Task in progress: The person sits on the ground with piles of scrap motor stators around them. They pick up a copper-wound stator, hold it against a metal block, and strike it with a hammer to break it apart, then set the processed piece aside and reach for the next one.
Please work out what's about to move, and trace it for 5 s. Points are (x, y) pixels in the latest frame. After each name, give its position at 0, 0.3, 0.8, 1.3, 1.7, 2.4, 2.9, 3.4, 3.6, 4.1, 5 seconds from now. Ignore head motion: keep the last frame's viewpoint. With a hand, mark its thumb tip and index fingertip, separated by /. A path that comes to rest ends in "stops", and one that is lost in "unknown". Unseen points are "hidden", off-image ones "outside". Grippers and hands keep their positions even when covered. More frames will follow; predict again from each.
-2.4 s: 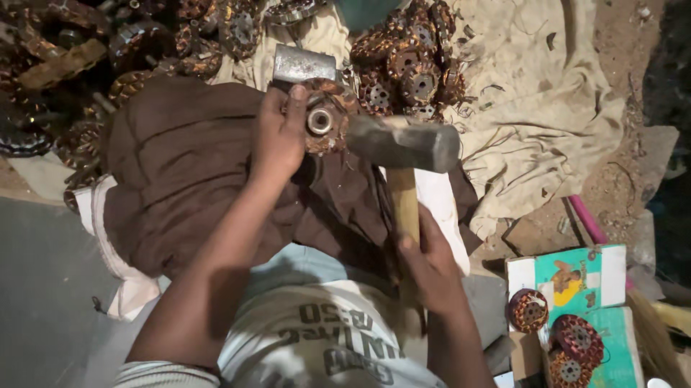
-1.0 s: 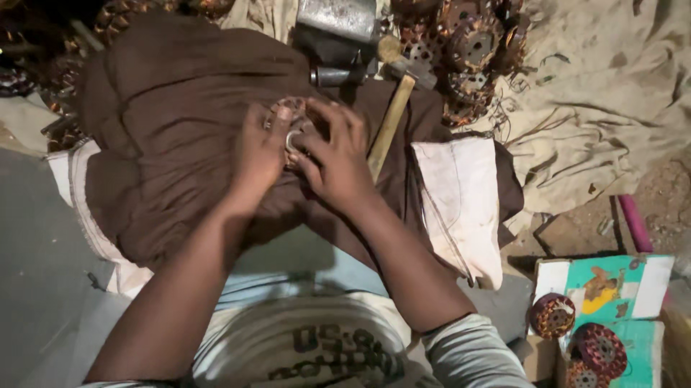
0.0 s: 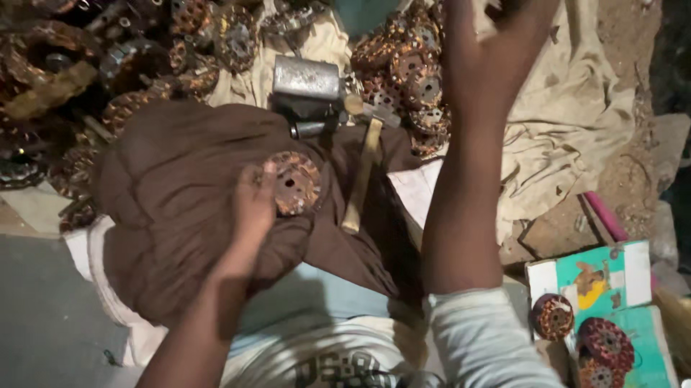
small copper-wound stator: (292, 183) (303, 190) (425, 79) hidden hidden hidden hidden hidden hidden hidden hidden
short dark metal pipe: (312, 128) (312, 128) (312, 128) (311, 133) (314, 130) (345, 163) (349, 177) (378, 164) (359, 176) (353, 187) (360, 184)
steel shaft with bearing: hidden hidden hidden hidden hidden (309, 158) (323, 184) (304, 165) (310, 173) (312, 184) (325, 195)
left hand: (270, 165)/(269, 174) (278, 172)/(286, 177) (307, 187)/(302, 191) (306, 144)/(299, 133) (306, 147)/(302, 134) (321, 174)/(317, 149) (333, 198)/(321, 170) (307, 175)/(305, 146) (318, 185)/(319, 159) (323, 184)/(303, 181) (325, 176)/(310, 178)

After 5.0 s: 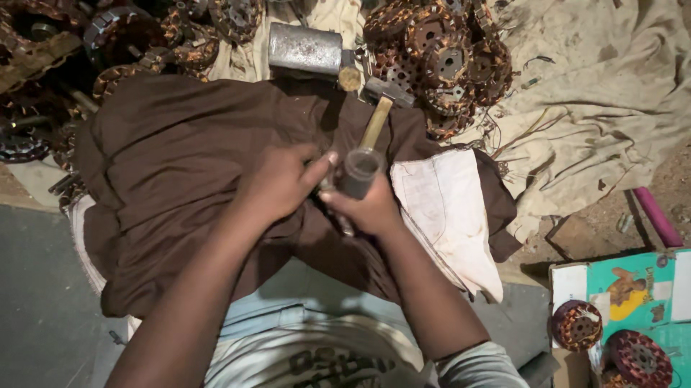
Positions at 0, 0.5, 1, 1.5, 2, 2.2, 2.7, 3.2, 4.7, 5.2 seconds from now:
short dark metal pipe: (358, 172) (381, 151) (361, 158) (375, 148) (387, 135) (389, 133) (322, 159) (307, 173) hidden (254, 62)
steel shaft with bearing: (327, 181) (329, 141) (322, 144) (319, 144) (286, 23) (269, 39) (263, 29) (280, 32) hidden hidden
left hand: (326, 161)/(312, 162) (330, 152)/(326, 132) (325, 152)/(318, 137) (319, 147)/(312, 119) (284, 41)/(283, 0) (273, 42)/(272, 9) (281, 39)/(271, 7) (276, 40)/(271, 18) (316, 170)/(320, 153) (299, 102)/(284, 74)
right hand: (331, 198)/(340, 173) (341, 170)/(352, 155) (329, 167)/(350, 156) (344, 159)/(364, 151) (356, 148)/(367, 145) (357, 148)/(366, 146) (319, 190)/(334, 165) (326, 174)/(334, 162) (369, 142)/(376, 131) (366, 126)/(370, 119)

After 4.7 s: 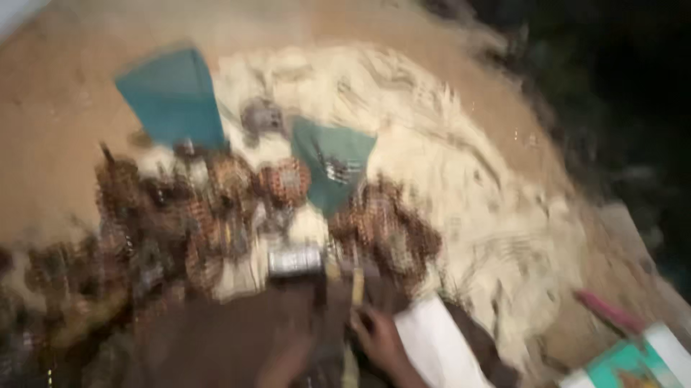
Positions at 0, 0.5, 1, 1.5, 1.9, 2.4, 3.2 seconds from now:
short dark metal pipe: hidden (263, 273) (304, 258) (301, 250) stops
large copper-wound stator with shaft: hidden hidden (155, 293) (144, 289) (136, 285) (179, 288) (324, 316)
left hand: (311, 356)/(312, 338) (293, 294)/(277, 275) (315, 282)/(297, 252) (194, 267)/(159, 253) (174, 287)/(151, 281) (155, 285)/(146, 297) (301, 336)/(302, 324)
right hand: (354, 313)/(357, 302) (348, 300)/(350, 293) (346, 320)/(348, 314) (347, 318)/(349, 314) (339, 312)/(342, 309) (334, 313)/(339, 308) (343, 329)/(334, 315)

